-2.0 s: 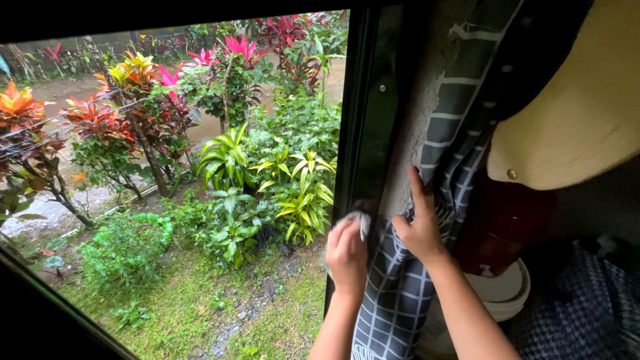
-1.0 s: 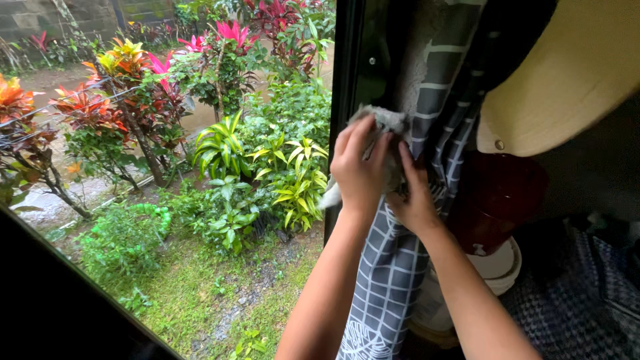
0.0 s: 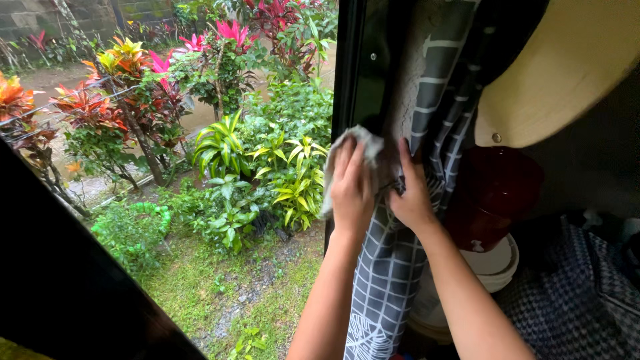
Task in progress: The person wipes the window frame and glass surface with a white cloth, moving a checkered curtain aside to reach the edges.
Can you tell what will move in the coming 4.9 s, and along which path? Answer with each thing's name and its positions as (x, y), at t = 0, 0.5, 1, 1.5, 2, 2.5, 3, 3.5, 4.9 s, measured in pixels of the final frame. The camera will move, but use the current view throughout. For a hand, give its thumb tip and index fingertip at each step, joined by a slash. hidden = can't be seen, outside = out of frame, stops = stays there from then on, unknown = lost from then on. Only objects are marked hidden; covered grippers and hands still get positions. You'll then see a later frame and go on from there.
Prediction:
white cloth: (352, 155) (333, 219) (348, 195) (346, 212) (341, 225) (338, 208) (341, 220) (338, 219) (345, 103)
gray checkered curtain: (425, 180) (424, 187) (426, 183) (424, 177) (425, 180) (426, 182) (421, 182) (424, 180) (435, 153)
left hand: (359, 171)/(356, 148) (340, 226)/(336, 225) (371, 203)/(365, 186) (371, 217)/(372, 222) (344, 231)/(345, 229) (351, 222)/(350, 219) (350, 235)/(350, 239) (352, 232)/(348, 224) (352, 113)/(342, 96)
right hand: (391, 190)/(404, 140) (390, 188)/(405, 138) (388, 190)/(403, 140) (385, 189)/(402, 142) (386, 192)/(402, 145) (387, 194)/(402, 146) (381, 193)/(400, 147) (377, 190)/(402, 152) (393, 138)/(425, 94)

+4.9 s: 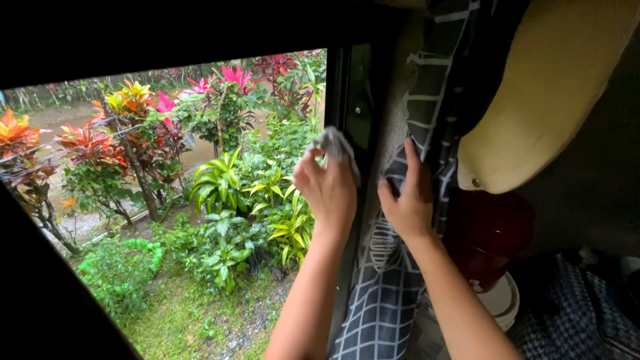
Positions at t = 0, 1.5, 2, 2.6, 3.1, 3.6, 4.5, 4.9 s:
white cloth: (336, 147) (327, 212) (331, 219) (323, 266) (326, 239) (335, 284) (345, 265) (363, 203)
gray checkered curtain: (422, 195) (414, 205) (419, 204) (411, 208) (410, 215) (419, 219) (418, 216) (427, 210)
left hand: (343, 156)/(333, 141) (341, 223)/(322, 202) (339, 222)/(331, 210) (332, 278)/(324, 267) (334, 247)/(328, 235) (360, 285)/(350, 274) (353, 270)/(354, 262) (361, 209)/(361, 200)
right hand: (382, 180)/(410, 140) (376, 188)/(408, 151) (381, 195)/(410, 167) (373, 210)/(384, 194) (379, 236)/(381, 205) (396, 238)/(405, 212) (387, 244)/(401, 210) (413, 214)/(429, 191)

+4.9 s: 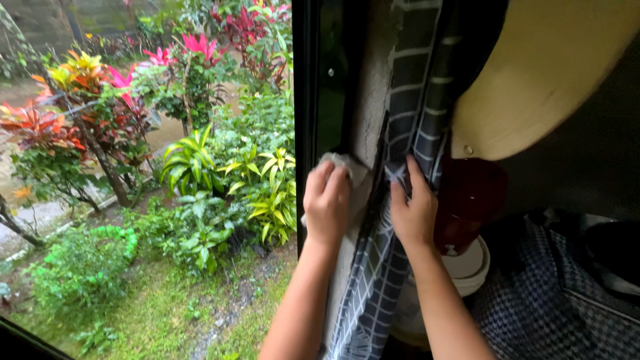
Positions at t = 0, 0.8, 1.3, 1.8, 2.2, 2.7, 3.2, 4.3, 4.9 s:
white cloth: (343, 172) (329, 117) (327, 43) (313, 172) (318, 127) (313, 52) (316, 68) (311, 165) (315, 192)
gray checkered curtain: (408, 175) (406, 140) (403, 145) (401, 154) (405, 163) (400, 160) (400, 170) stops
left hand: (341, 179)/(341, 170) (344, 137)/(347, 117) (354, 75)/(352, 44) (340, 184)/(321, 162) (346, 145)/(324, 117) (348, 88)/(321, 54) (350, 107)/(329, 75) (345, 181)/(333, 170) (344, 202)/(330, 187)
right hand: (394, 181)/(410, 156) (380, 141)/(398, 106) (389, 100)/(398, 68) (373, 138)/(390, 105) (358, 148)/(397, 108) (354, 155)/(391, 115) (356, 157)/(393, 117) (359, 172)/(385, 131) (357, 174)/(390, 132)

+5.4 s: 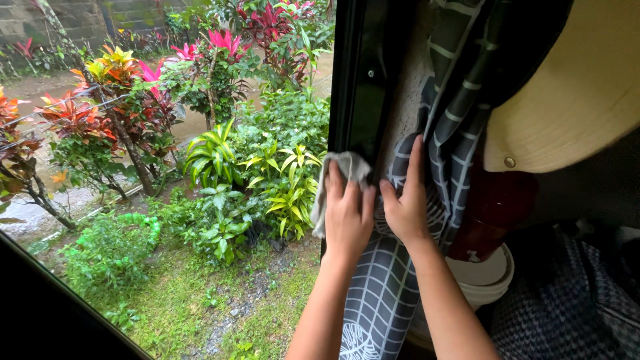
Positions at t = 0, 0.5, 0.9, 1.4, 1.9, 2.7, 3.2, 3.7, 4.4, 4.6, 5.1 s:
white cloth: (340, 177) (327, 231) (332, 204) (332, 234) (336, 246) (336, 202) (335, 212) (334, 191) (353, 143) (373, 44) (375, 32)
gray checkered curtain: (432, 185) (424, 195) (424, 189) (423, 183) (423, 182) (419, 196) (418, 197) (416, 193) (418, 165) (424, 157) (429, 141)
left hand: (368, 189)/(359, 179) (334, 236)/(333, 222) (335, 210)/(329, 206) (353, 241)/(341, 224) (347, 256)/(345, 244) (337, 206)/(329, 192) (330, 222)/(328, 200) (339, 206)/(336, 194) (355, 159)/(355, 147) (370, 84)/(374, 46) (369, 61)/(366, 25)
right hand: (383, 179)/(418, 136) (398, 225)/(402, 181) (397, 226)/(401, 182) (391, 224)/(400, 186) (389, 224)/(401, 188) (385, 228)/(398, 184) (379, 226)/(400, 184) (379, 230)/(396, 187) (380, 222)/(400, 180) (379, 218)/(405, 178) (385, 199)/(413, 156)

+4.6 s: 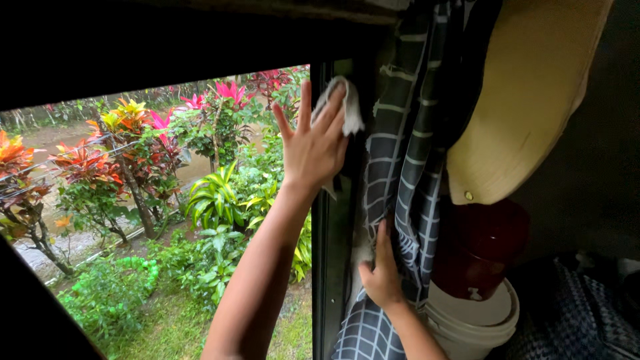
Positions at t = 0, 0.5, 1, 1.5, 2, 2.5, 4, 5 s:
white cloth: (341, 106) (341, 98) (331, 94) (337, 101) (341, 182) (335, 157) (326, 230) (327, 280)
gray checkered curtain: (400, 200) (399, 187) (398, 181) (404, 185) (407, 193) (411, 199) (410, 213) (405, 231)
left hand: (342, 139)/(342, 107) (338, 121)/(332, 92) (326, 108)/(319, 83) (353, 137)/(335, 94) (356, 207)/(341, 173) (331, 182)/(329, 155) (326, 249)/(323, 226) (345, 280)/(338, 263)
right hand: (363, 261)/(383, 221) (363, 242)/(384, 201) (367, 199)/(378, 170) (371, 206)/(384, 178) (373, 204)/(390, 174) (376, 209)/(393, 178) (363, 246)/(366, 220) (357, 277)/(375, 238)

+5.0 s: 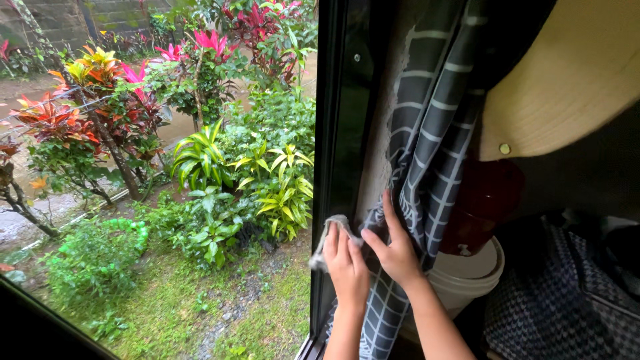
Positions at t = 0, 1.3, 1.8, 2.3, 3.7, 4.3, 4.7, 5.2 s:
white cloth: (333, 236) (342, 182) (342, 178) (348, 173) (359, 34) (344, 204) (342, 235) (327, 197)
gray checkered curtain: (418, 185) (421, 184) (419, 185) (419, 177) (425, 155) (420, 171) (416, 183) (414, 180)
left hand: (352, 236)/(344, 219) (357, 187)/(346, 169) (362, 181)/(350, 171) (366, 168)/(357, 163) (373, 62)/(374, 15) (353, 214)/(346, 206) (346, 234)/(341, 230) (341, 209)/(332, 186)
right hand: (365, 233)/(385, 192) (368, 235)/(386, 193) (366, 236)/(387, 193) (366, 231)/(391, 190) (369, 164)/(412, 117) (367, 218)/(395, 177) (364, 224)/(391, 186) (361, 229)/(389, 189)

